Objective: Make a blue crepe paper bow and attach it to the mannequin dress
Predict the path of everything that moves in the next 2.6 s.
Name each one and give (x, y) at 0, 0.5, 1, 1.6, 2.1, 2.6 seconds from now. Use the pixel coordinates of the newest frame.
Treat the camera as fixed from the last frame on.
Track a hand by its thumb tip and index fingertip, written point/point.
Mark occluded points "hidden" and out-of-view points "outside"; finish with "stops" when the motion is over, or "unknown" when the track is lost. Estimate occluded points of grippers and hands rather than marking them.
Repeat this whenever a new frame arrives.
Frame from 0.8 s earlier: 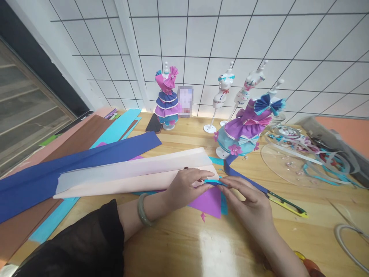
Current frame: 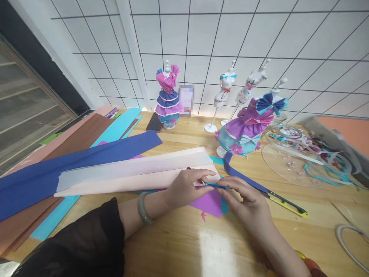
left hand: (214, 190)/(216, 175) (214, 190)/(216, 176) (214, 188)/(218, 183) (214, 187)/(215, 185) (213, 186)/(213, 185) (214, 188)/(218, 187)

